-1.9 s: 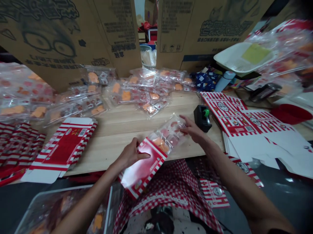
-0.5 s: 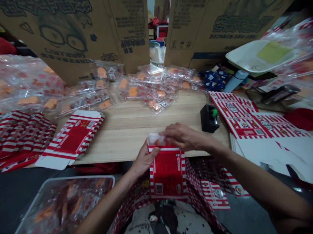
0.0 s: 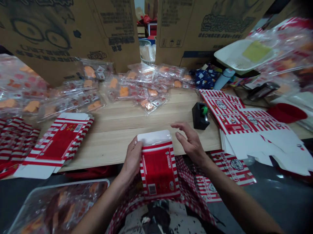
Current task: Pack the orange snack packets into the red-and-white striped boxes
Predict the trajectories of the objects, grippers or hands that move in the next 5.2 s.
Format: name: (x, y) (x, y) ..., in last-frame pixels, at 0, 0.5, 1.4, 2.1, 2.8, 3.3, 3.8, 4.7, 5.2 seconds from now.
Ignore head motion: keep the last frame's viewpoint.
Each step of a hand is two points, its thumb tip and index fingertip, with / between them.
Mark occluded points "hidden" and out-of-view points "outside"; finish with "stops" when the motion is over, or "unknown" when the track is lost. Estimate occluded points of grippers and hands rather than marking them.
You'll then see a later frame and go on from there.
red-and-white striped box: (159, 169) (162, 171) (163, 172) (166, 171) (169, 124) (168, 125) (162, 129) (139, 112) outside
left hand: (148, 144)/(149, 140) (144, 146)/(145, 147) (156, 146)/(155, 144) (165, 154)/(169, 147) (163, 124)/(165, 119) (161, 127)/(165, 125) (159, 135)/(157, 125) (130, 119)/(134, 106) outside
right hand: (174, 139)/(168, 134) (175, 146)/(172, 147) (173, 146)/(173, 145) (182, 149)/(178, 149) (207, 118)/(210, 120) (194, 131)/(194, 133) (164, 128)/(165, 114) unknown

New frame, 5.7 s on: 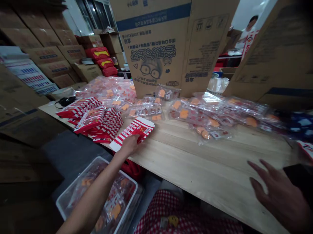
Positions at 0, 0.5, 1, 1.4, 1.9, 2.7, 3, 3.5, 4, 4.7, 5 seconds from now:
red-and-white striped box: (134, 133) (181, 138) (193, 163) (190, 167) (203, 172) (216, 165) (222, 164) (204, 179) (203, 201) (204, 208) (207, 212)
left hand: (143, 142)/(141, 138) (165, 136)/(168, 135) (198, 182)/(196, 163) (195, 177)/(190, 149) (204, 172)/(197, 151) (213, 162)/(212, 161) (221, 175)/(214, 169) (201, 152)/(194, 140) (202, 159)/(197, 153) (207, 167)/(206, 162) (200, 171)/(202, 172)

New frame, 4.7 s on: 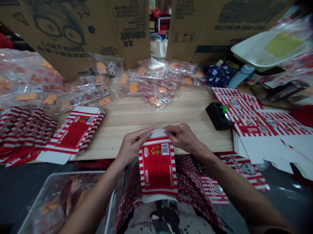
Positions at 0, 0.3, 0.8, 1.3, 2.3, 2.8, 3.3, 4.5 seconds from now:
left hand: (151, 135)/(152, 131) (147, 141)/(151, 141) (144, 135)/(153, 131) (144, 145)/(150, 131) (147, 145)/(152, 140) (148, 144)/(151, 138) (150, 142)/(154, 140) unknown
right hand: (167, 134)/(159, 134) (169, 143)/(161, 144) (169, 142)/(172, 141) (168, 136)/(173, 139) (172, 143)/(171, 146) (171, 142)/(174, 141) (177, 142)/(176, 143) (231, 119)/(229, 118)

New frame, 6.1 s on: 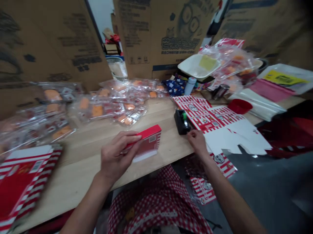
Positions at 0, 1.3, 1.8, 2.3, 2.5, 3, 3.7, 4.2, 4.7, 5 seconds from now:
red-and-white striped box: (145, 144) (142, 142) (131, 155) (124, 164) (121, 167) (92, 164) (96, 177) (92, 168) (100, 165) (103, 177)
clear packet of orange snacks: (131, 118) (131, 118) (131, 118) (131, 118) (131, 118) (131, 118) (131, 122) (125, 122) (118, 122) (140, 122)
left hand: (138, 145)/(139, 142) (144, 142)/(143, 139) unknown
right hand: (184, 133)/(186, 135) (147, 144)/(149, 120) (195, 135)/(197, 122) (196, 134)/(197, 123) (190, 133)/(190, 123) (132, 136)/(124, 123) (138, 127)/(134, 122) unknown

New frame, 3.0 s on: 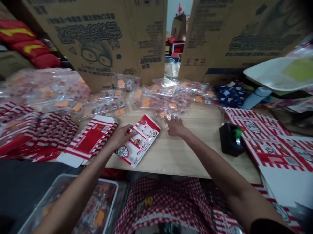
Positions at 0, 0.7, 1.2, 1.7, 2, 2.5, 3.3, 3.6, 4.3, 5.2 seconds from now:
red-and-white striped box: (138, 140) (137, 152) (136, 144) (140, 144) (142, 155) (151, 176) (169, 192) (174, 197) (171, 195) (171, 194)
clear packet of orange snacks: (170, 118) (171, 118) (166, 116) (161, 115) (183, 121) (184, 140) (189, 135) (190, 139) (172, 149) hidden
left hand: (137, 133)/(136, 130) (136, 164)/(140, 153) (132, 135)/(133, 131) (153, 145)/(147, 131) (157, 159)/(148, 135) (171, 170)/(152, 148) (156, 151)/(156, 157) (158, 157)/(160, 163) (156, 155)/(161, 162) (161, 160)/(160, 155)
right hand: (170, 131)/(166, 117) (177, 124)/(174, 119) unknown

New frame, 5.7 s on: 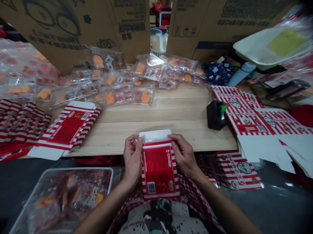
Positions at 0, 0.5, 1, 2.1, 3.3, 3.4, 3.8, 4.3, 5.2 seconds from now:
red-and-white striped box: (159, 168) (162, 170) (159, 171) (159, 174) (181, 118) (185, 118) (179, 118) (178, 120) (180, 123)
left hand: (141, 140)/(136, 139) (147, 142)/(147, 142) (147, 147)/(149, 147) (150, 156)/(153, 150) (176, 118)/(179, 116) (177, 119)/(179, 118) (175, 123)/(176, 113) (176, 125)/(180, 117) (176, 128)/(175, 120)
right hand: (173, 144)/(169, 139) (176, 142)/(175, 139) (171, 147)/(170, 148) (175, 154)/(172, 155) (219, 125)/(222, 129) (221, 126)/(223, 129) (184, 121)/(184, 101) (182, 122)/(182, 107) (185, 122)/(186, 107)

